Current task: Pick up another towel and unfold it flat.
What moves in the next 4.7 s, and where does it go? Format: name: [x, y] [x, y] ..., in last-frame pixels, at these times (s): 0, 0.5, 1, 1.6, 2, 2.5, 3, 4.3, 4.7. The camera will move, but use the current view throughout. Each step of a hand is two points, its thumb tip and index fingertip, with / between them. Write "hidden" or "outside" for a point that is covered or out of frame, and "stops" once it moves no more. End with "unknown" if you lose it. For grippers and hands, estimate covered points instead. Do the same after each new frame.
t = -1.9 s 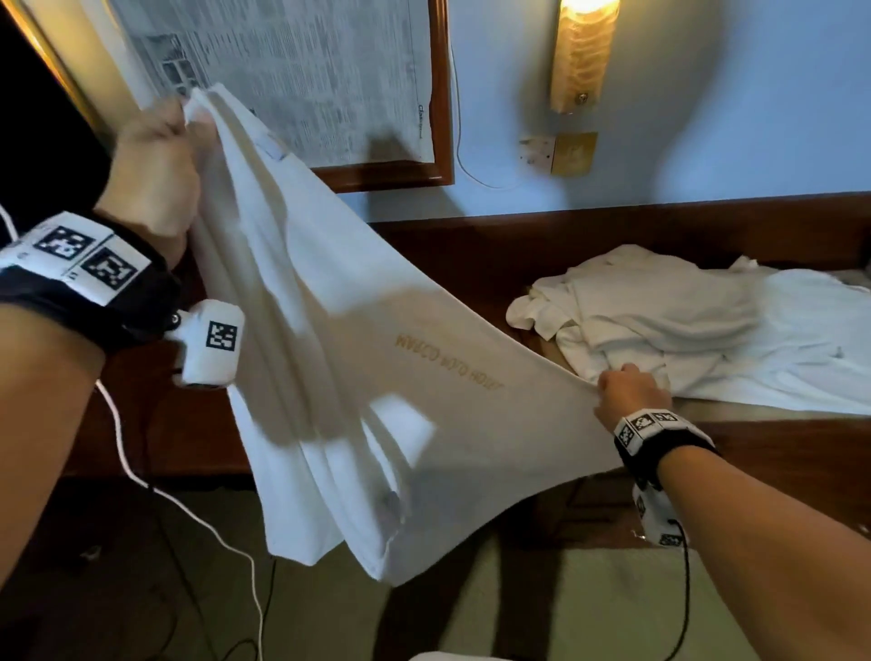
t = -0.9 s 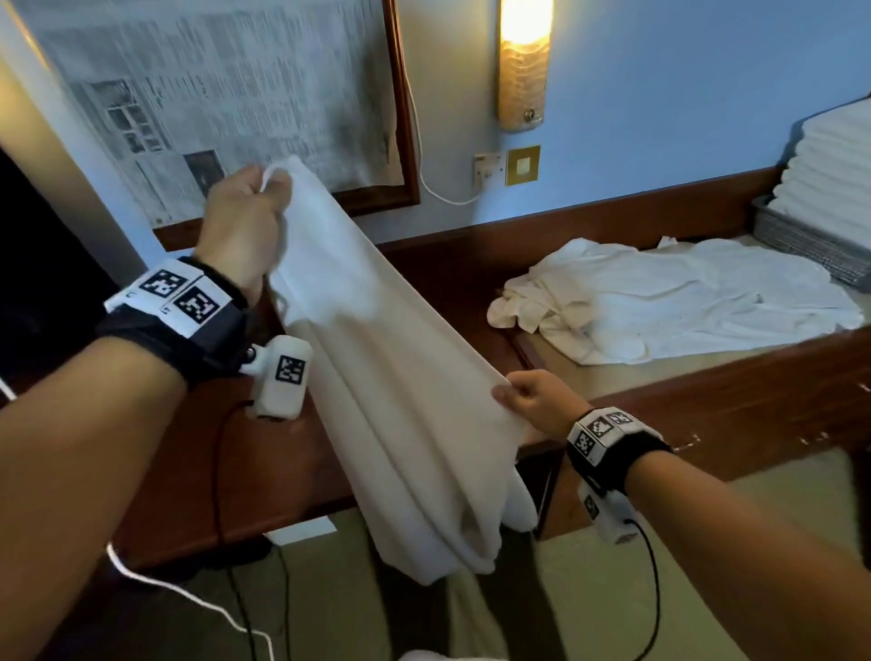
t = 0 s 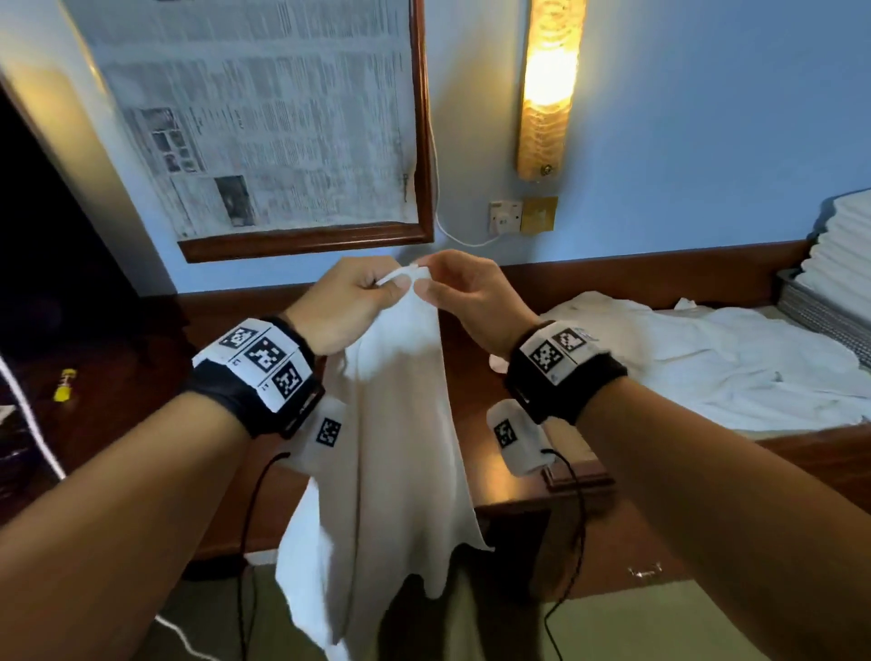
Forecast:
white towel with gold hotel lettering: [388, 457] [407, 424] [422, 386] [417, 374] [421, 375] [376, 426] [353, 398] [367, 498] [305, 519]
left hand: [405, 278]/[386, 300] [355, 245]/[355, 280] [374, 213]/[381, 217] [380, 273]/[376, 281] [360, 299]/[355, 320] [370, 261]/[362, 282] [261, 403]/[253, 420] [187, 487]/[182, 492] [136, 431]/[140, 423]
right hand: [416, 284]/[416, 278] [380, 188]/[397, 204] [389, 88]/[402, 99] [478, 72]/[484, 81] [490, 108]/[488, 115] [381, 286]/[378, 283] [383, 176]/[390, 174] [487, 341]/[486, 354] [449, 411]/[459, 415]

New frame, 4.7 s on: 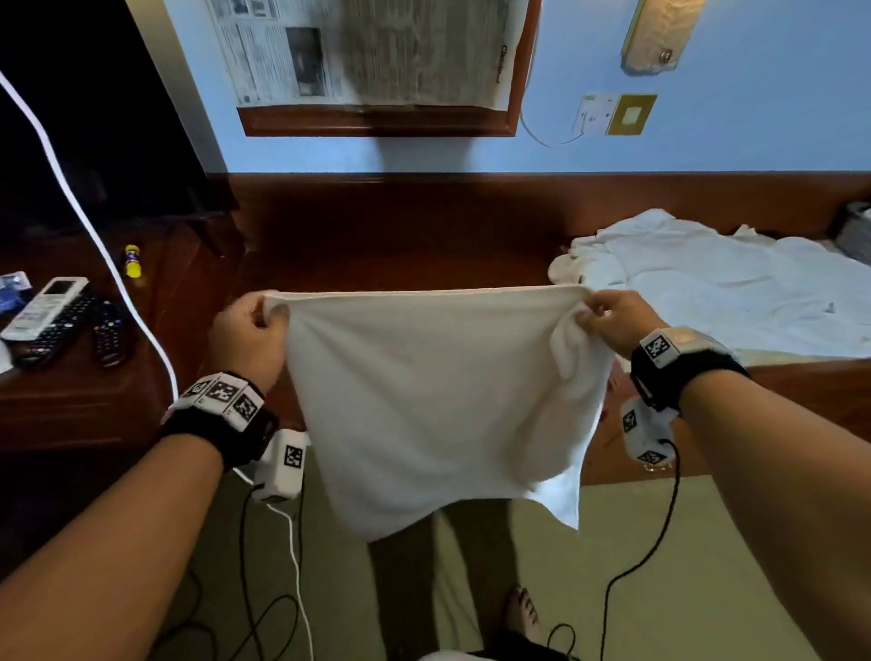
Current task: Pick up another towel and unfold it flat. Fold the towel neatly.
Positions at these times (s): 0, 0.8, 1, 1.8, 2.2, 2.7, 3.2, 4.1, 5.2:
white towel with gold hotel lettering: [442, 398] [425, 412] [432, 401] [430, 300] [426, 334] [421, 321] [420, 322] [416, 314] [418, 324]
left hand: [280, 304]/[277, 298] [138, 352]/[161, 348] [181, 351]/[181, 329] [297, 198]/[287, 205] [365, 340]/[343, 318] [365, 341]/[352, 321] [360, 338]/[342, 310] [365, 359]/[346, 334] [315, 450]/[342, 412]
right hand: [577, 311]/[582, 315] [668, 336]/[663, 337] [666, 333]/[665, 322] [550, 216]/[554, 213] [499, 329]/[507, 308] [496, 331]/[504, 315] [493, 321]/[501, 304] [491, 351]/[502, 330] [544, 413]/[516, 389]

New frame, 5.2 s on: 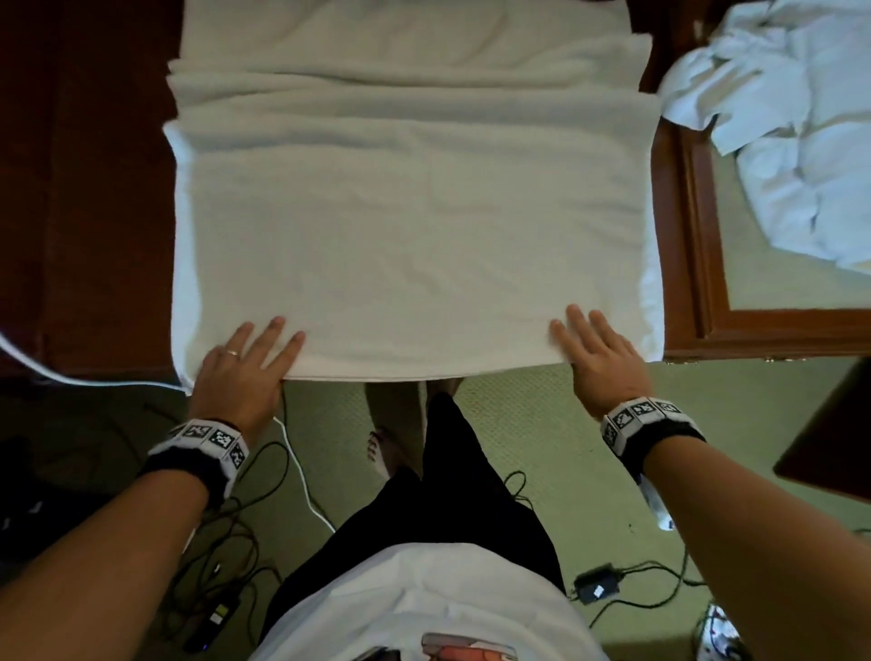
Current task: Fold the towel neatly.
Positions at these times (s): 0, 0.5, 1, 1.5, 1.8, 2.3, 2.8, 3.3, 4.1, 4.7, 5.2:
white towel with gold hotel lettering: [415, 191] [420, 222] [413, 184] [415, 166] [410, 199] [410, 199] [410, 199] [410, 199] [410, 199] [407, 246] [408, 202]
left hand: [259, 395]/[294, 339] [220, 368]/[232, 390] [150, 186]/[178, 203] [250, 186]/[239, 142] [301, 284]/[272, 238] [366, 302]/[339, 253] [396, 288]/[386, 241] [321, 282]/[292, 237] [307, 236]/[281, 226] [287, 84]/[283, 41] [268, 1]/[248, 2]
right hand: [594, 365]/[559, 318] [627, 356]/[612, 349] [657, 177]/[648, 179] [589, 162]/[594, 132] [542, 273]/[556, 227] [434, 296]/[434, 248] [469, 268]/[479, 221] [484, 269]/[493, 223] [525, 241]/[537, 214] [542, 79]/[535, 35] [573, 9]/[574, 7]

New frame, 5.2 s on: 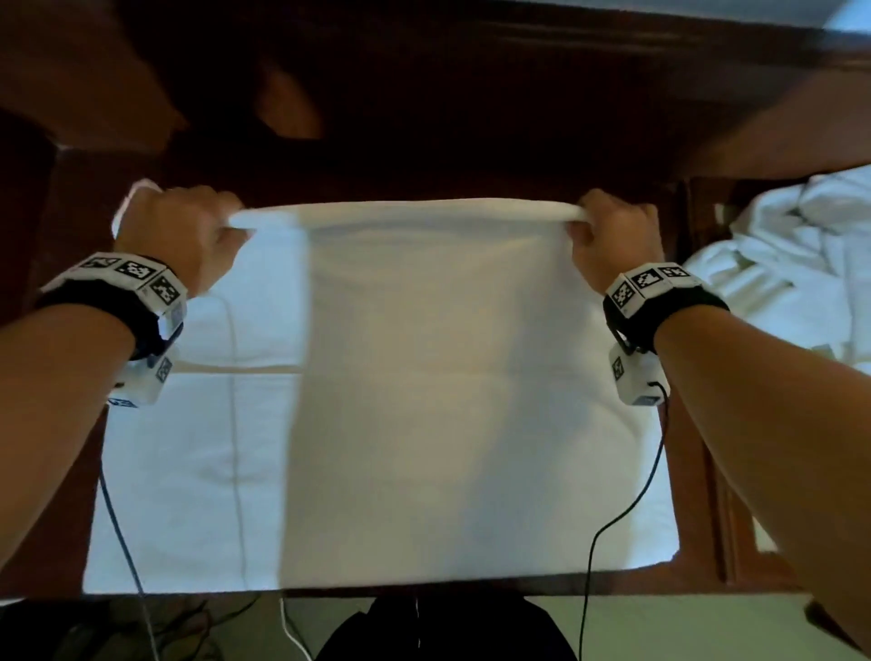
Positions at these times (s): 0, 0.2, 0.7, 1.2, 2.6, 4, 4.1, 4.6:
white towel with gold hotel lettering: [392, 395] [395, 407] [394, 443] [391, 445] [380, 462] [380, 462] [380, 462] [385, 478]
left hand: [243, 222]/[222, 219] [212, 280]/[174, 276] [219, 578]/[222, 541] [217, 593]/[243, 541] [286, 531]/[255, 463] [340, 528]/[317, 466] [361, 553]/[345, 479] [401, 521]/[372, 472]
right hand: [579, 220]/[581, 215] [602, 257]/[609, 259] [605, 576]/[602, 545] [630, 579]/[601, 507] [382, 548]/[411, 468] [641, 551]/[649, 512] [665, 537]/[671, 497] [637, 492]/[643, 477]

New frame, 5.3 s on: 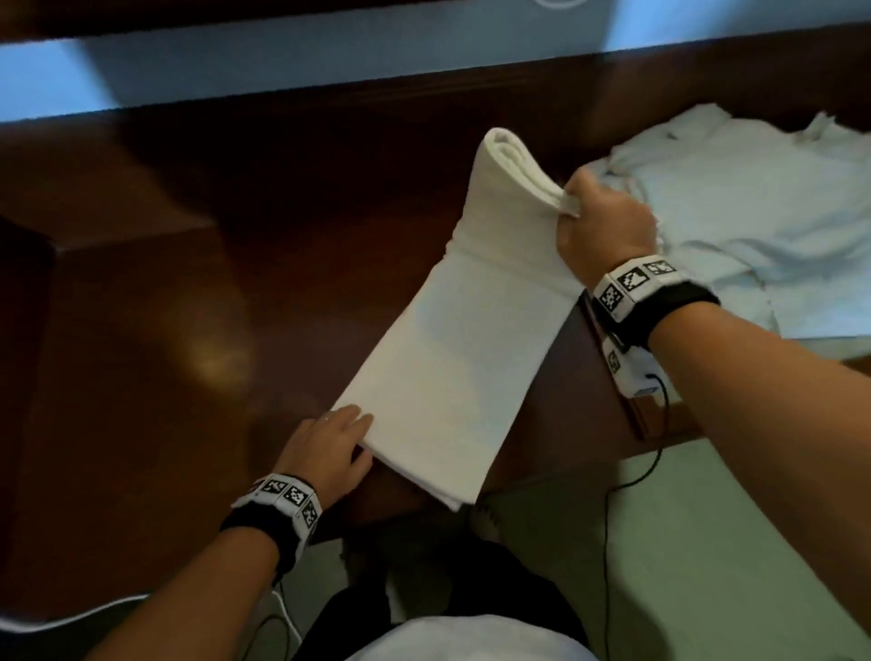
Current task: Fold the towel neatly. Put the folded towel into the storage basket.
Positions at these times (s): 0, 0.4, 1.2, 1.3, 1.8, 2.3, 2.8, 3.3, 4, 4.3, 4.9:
white towel with gold hotel lettering: [463, 334] [455, 370] [448, 375] [446, 376] [439, 390] [438, 390] [438, 390] [429, 407] [812, 403] outside outside
left hand: [365, 462]/[359, 446] [336, 417]/[345, 388] [335, 427]/[354, 415] [341, 424]/[356, 412] [334, 472]/[339, 449] [383, 436]/[395, 380] [408, 369]/[407, 318] [394, 431]/[366, 413] [822, 366]/[758, 341] outside outside
right hand: [571, 211]/[573, 197] [437, 471]/[433, 442] [458, 505]/[462, 475] [466, 496]/[468, 485] [438, 524]/[446, 508] [435, 462]/[470, 426] [473, 401]/[503, 370] [450, 449]/[480, 466] outside outside outside

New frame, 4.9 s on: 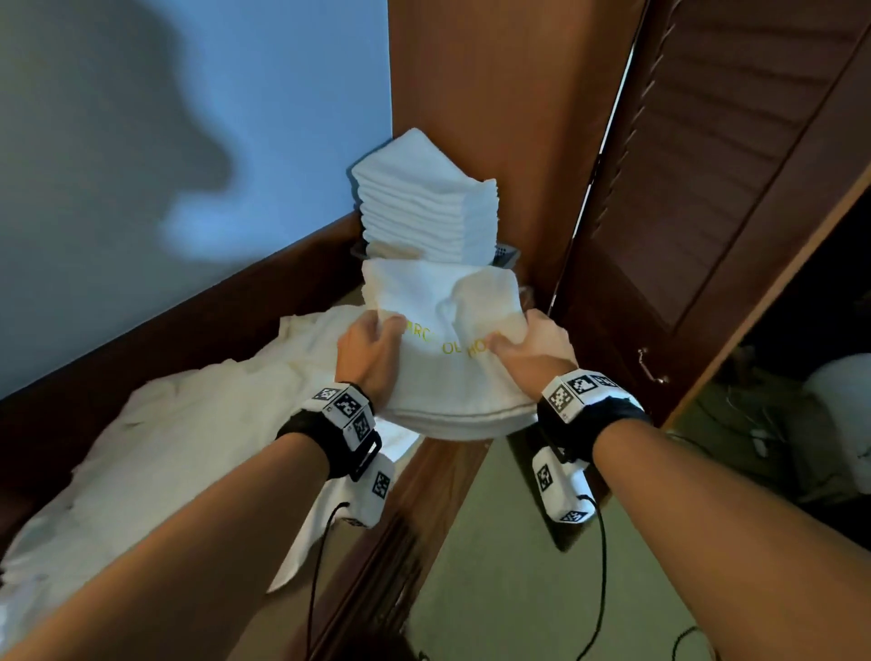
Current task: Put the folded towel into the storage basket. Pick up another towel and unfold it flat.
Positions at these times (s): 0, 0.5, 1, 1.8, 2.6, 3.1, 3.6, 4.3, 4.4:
white towel with gold hotel lettering: [446, 343] [449, 180] [453, 117] [436, 134] [433, 141] [428, 141] [428, 141] hidden hidden
white towel with small gold embroidery: [184, 450] [184, 450] [184, 450] [184, 450] [184, 450] [184, 450] [184, 450] [222, 406] [187, 390]
left hand: [399, 315]/[401, 334] [434, 194]/[421, 205] [454, 130]/[444, 131] [420, 135]/[392, 127] [409, 167]/[386, 160] [296, 254]/[293, 260] [250, 382]/[240, 382] [176, 367]/[164, 366] [115, 361]/[97, 366]
right hand: [489, 334]/[513, 328] [483, 180]/[502, 175] [477, 114]/[485, 107] [448, 155]/[450, 146] [433, 181]/[428, 173] [393, 212]/[396, 217] [326, 350]/[338, 347] [241, 292]/[232, 297] [188, 274]/[172, 279]

